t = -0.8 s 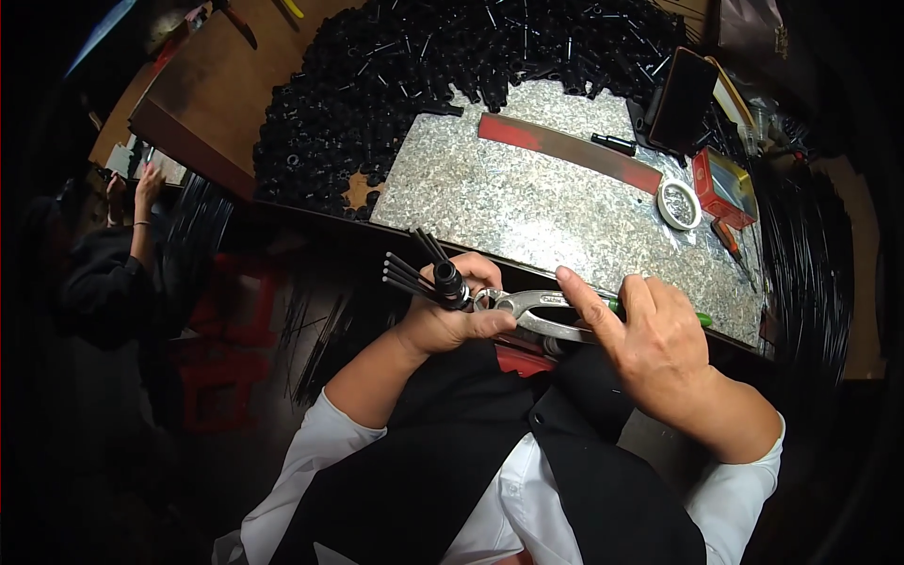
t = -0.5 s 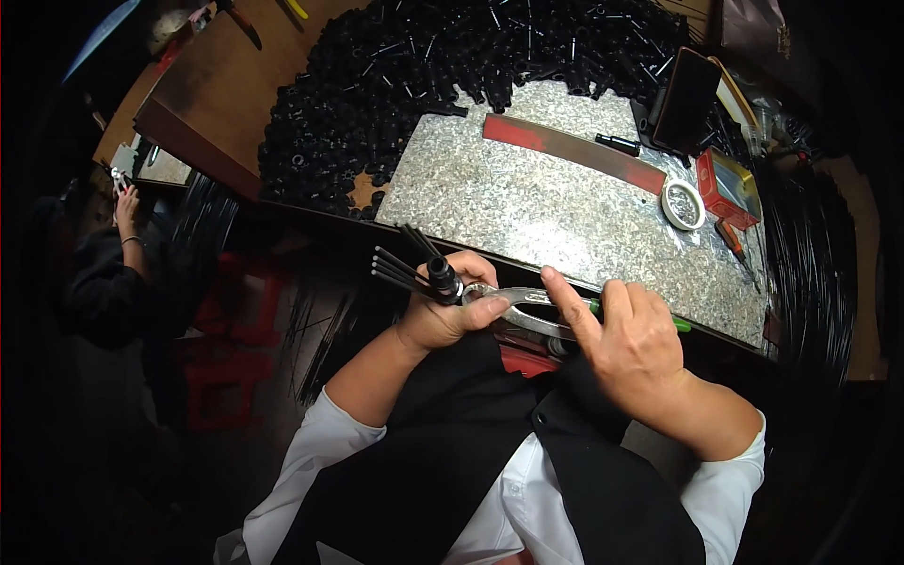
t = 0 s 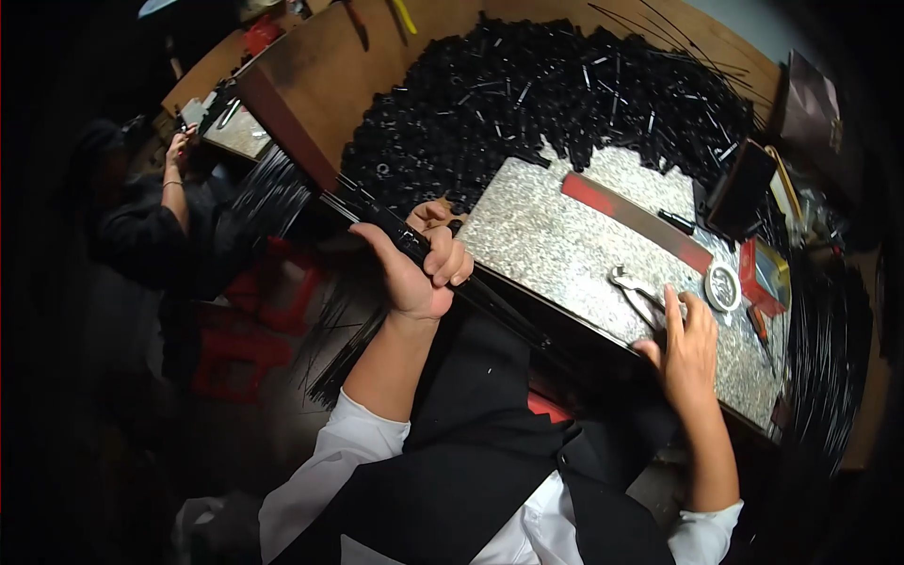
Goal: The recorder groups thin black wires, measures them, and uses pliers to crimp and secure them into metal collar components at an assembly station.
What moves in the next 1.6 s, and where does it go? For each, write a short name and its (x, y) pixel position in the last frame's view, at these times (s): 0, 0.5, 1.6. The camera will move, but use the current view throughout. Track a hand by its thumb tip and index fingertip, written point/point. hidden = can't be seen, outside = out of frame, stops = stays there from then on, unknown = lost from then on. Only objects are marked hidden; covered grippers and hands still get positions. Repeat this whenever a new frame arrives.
green-handled metal pliers: (646, 301) (666, 298) hidden
bundle of thin black wires with collar: (431, 257) (576, 320) (654, 304)
left hand: (348, 228)/(447, 217) (467, 249)/(556, 264) (669, 271)/(670, 267)
right hand: (641, 347)/(668, 295) (693, 409)/(702, 346) (654, 302)/(656, 303)

